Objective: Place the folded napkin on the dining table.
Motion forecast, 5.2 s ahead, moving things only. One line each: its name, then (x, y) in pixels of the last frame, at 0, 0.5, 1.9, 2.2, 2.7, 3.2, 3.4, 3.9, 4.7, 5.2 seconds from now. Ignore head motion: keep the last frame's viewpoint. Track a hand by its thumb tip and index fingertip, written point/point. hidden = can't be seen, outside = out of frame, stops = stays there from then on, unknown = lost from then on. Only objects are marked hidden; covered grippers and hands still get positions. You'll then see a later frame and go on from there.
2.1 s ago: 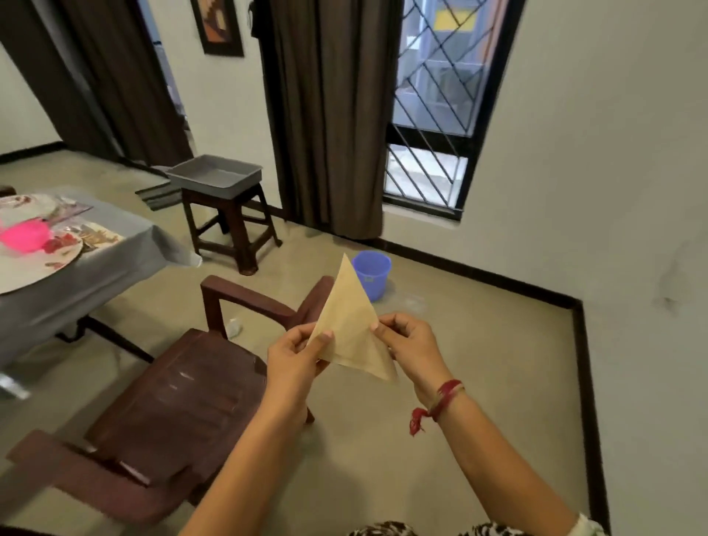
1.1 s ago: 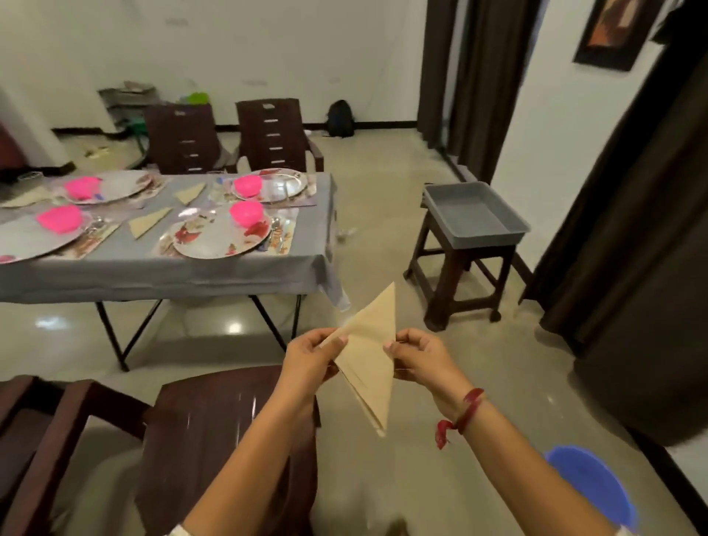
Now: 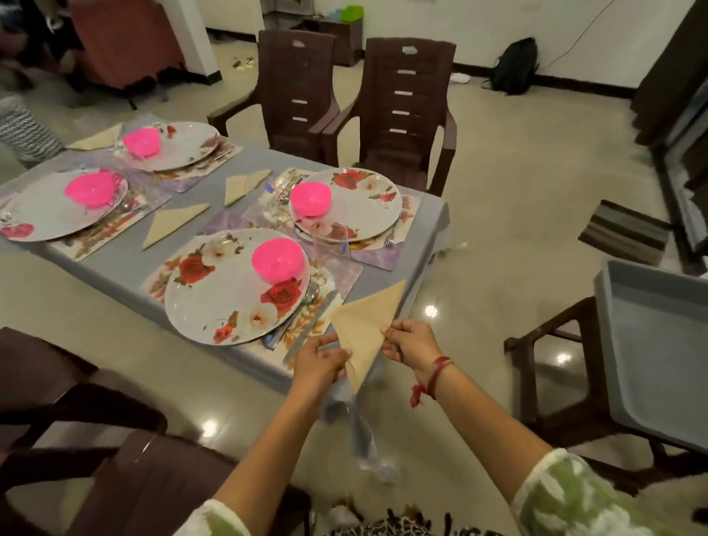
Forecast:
folded beige napkin: (364, 328) (366, 306) (369, 307) (369, 307) (369, 307) (369, 307) (369, 307) (369, 307) (353, 288) (329, 263)
white plate with red roses: (236, 285) (236, 285) (236, 285) (236, 285) (241, 288) (234, 284) (228, 279) (222, 274) stops
floral placemat: (249, 292) (249, 292) (249, 292) (249, 292) (254, 292) (249, 287) (242, 282) (232, 272) stops
clear drinking glass: (331, 245) (331, 245) (331, 245) (331, 245) (327, 250) (327, 243) (322, 240) (315, 235) stops
steel spoon: (293, 315) (293, 315) (293, 315) (293, 315) (300, 318) (292, 315) (285, 308) (275, 302) stops
steel table knife: (311, 326) (311, 326) (311, 326) (311, 326) (306, 324) (293, 309) (282, 299) (274, 285) stops
left hand: (345, 354)/(340, 341) (355, 325)/(345, 312) (194, 302)/(183, 295) (167, 267)/(161, 265) (166, 261)/(159, 259) (164, 257)/(164, 262) (159, 255)/(159, 259) (169, 244)/(159, 240) (267, 247)/(265, 239) (235, 258)/(231, 246)
right hand: (382, 332)/(385, 331) (384, 309)/(389, 303) (331, 306)/(334, 300) (326, 288)/(329, 282) (358, 266)/(361, 268) (358, 262)/(353, 265) (349, 256)/(346, 260) (368, 260)/(371, 259) (389, 292)/(400, 286) (378, 279)/(395, 272)

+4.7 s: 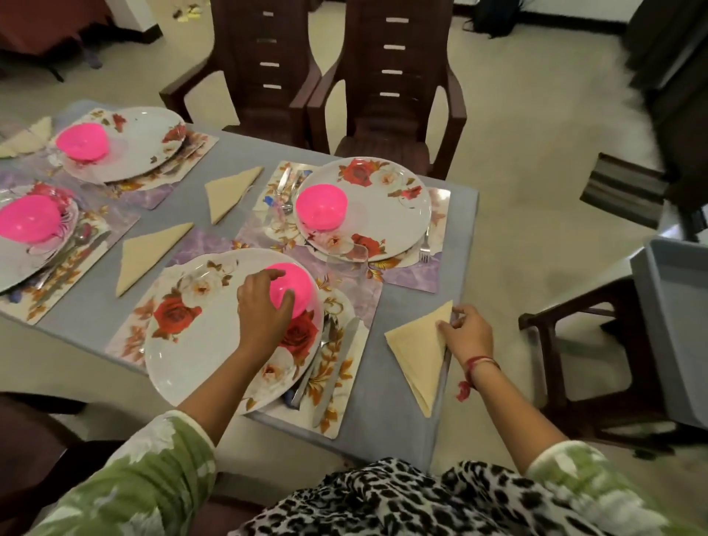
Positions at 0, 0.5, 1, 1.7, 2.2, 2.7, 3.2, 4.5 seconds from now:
folded beige napkin: (420, 349) (406, 340) (397, 348) stops
pink bowl: (290, 287) (290, 287) (290, 287) (278, 280) (270, 275) (270, 281) stops
left hand: (288, 292)/(282, 277) (248, 308)/(239, 293) (149, 365)/(140, 369) (151, 361)/(144, 359) (152, 362)/(142, 356) (242, 336)/(237, 330) (295, 358)/(290, 352) (315, 403)/(314, 386)
right hand: (441, 324)/(451, 313) (427, 310)/(444, 297) (309, 389)/(293, 378) (260, 341)/(269, 306) (256, 304)/(268, 241) (322, 287)/(340, 221) (339, 286)/(349, 232) (342, 400)/(334, 393)

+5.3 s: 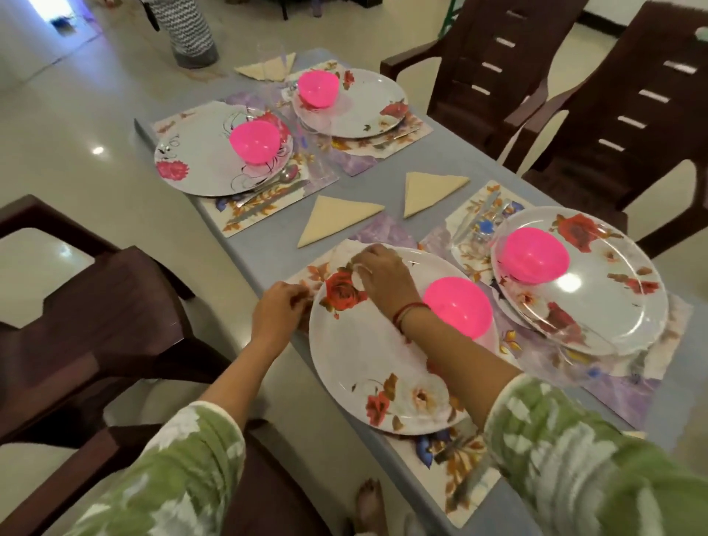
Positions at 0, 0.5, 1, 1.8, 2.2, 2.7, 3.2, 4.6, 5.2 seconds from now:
steel fork: (329, 279) (334, 270) (336, 265) stops
left hand: (305, 294)/(306, 289) (311, 295)/(312, 290) (306, 282)/(307, 275) (323, 345)/(308, 325) (326, 339)/(311, 319) (366, 370)/(324, 336) outside/(633, 531) (670, 313)/(616, 295) (620, 296)/(575, 310)
right hand: (365, 268)/(357, 262) (360, 241)/(364, 246) (359, 230)/(364, 228) (377, 427)/(368, 393) (374, 425)/(366, 396) (449, 424)/(450, 389) outside (680, 226)/(663, 214) (510, 179)/(491, 171)

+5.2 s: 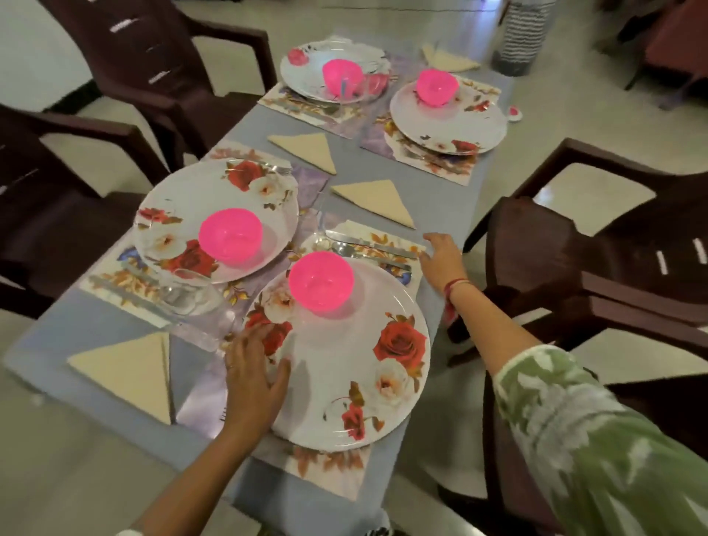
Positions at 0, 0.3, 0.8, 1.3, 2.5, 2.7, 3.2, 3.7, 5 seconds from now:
floral placemat: (313, 344) (313, 344) (324, 341) stops
clear drinking glass: (306, 230) (306, 230) (315, 224) (320, 220) stops
steel spoon: (356, 252) (356, 252) (368, 258) (378, 258) stops
left hand: (285, 355)/(269, 329) (238, 380)/(209, 376) (239, 394)/(208, 379) (250, 395)/(214, 378) (262, 382)/(237, 378) (256, 376)/(232, 372) (249, 370)/(225, 360) (317, 429)/(238, 373) (222, 378)/(191, 363)
right hand: (423, 251)/(425, 235) (411, 244)/(414, 235) (421, 248)/(422, 249) (430, 249)/(429, 254) (405, 306)/(410, 302) (403, 310)/(413, 311) (398, 302)/(413, 292) (320, 316)/(345, 246) (357, 213)/(375, 188)

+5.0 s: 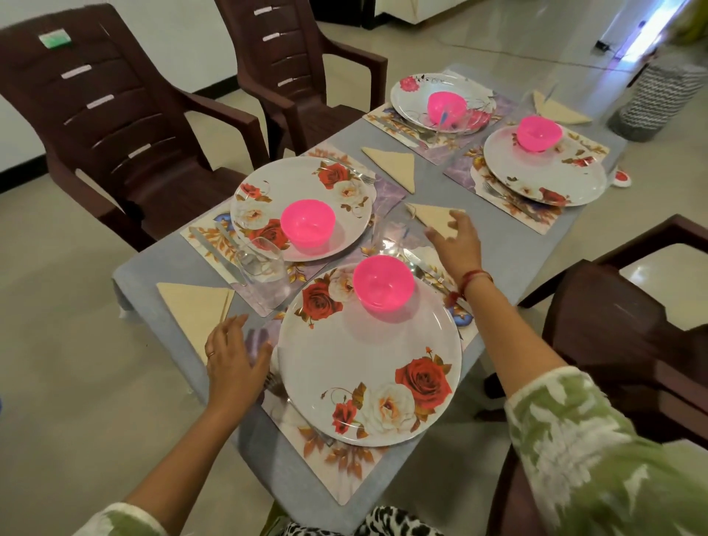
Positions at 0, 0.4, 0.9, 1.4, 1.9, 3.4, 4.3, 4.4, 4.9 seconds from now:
steel spoon: (429, 276) (429, 276) (429, 276) (431, 277) (429, 275) (436, 290) stops
steel fork: (280, 392) (280, 392) (280, 392) (280, 392) (284, 392) (278, 413) (281, 439) stops
left hand: (266, 340)/(245, 318) (257, 357)/(239, 337) (266, 353)/(248, 333) (256, 378)/(245, 355) (256, 395)/(265, 375) (257, 383)/(251, 389) (246, 384)/(224, 345) (275, 430)/(266, 387) outside
right hand: (426, 230)/(449, 212) (387, 231)/(406, 196) (384, 230)/(413, 190) (451, 298)/(451, 284) (453, 292)/(447, 294) (309, 442)/(305, 436) (344, 496)/(362, 466) (379, 531)/(395, 500) outside

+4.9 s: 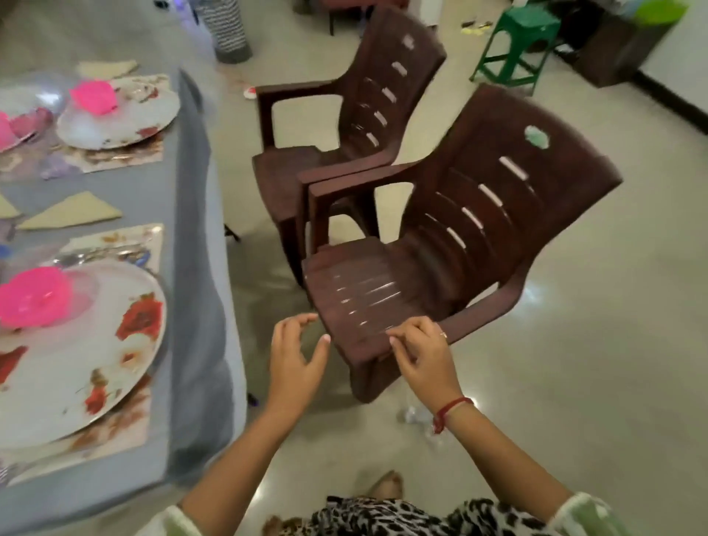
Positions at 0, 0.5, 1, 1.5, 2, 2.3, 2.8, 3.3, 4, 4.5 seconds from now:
left hand: (327, 334)/(319, 316) (511, 184)/(500, 162) (629, 57)/(611, 38) (608, 38)/(592, 28) outside outside outside outside outside (139, 42)/(142, 52)
right hand: (395, 336)/(389, 333) (578, 196)/(570, 191) (662, 67)/(656, 63) (598, 30)/(593, 18) outside outside outside outside (131, 5)/(128, 10) (66, 41)/(63, 46)

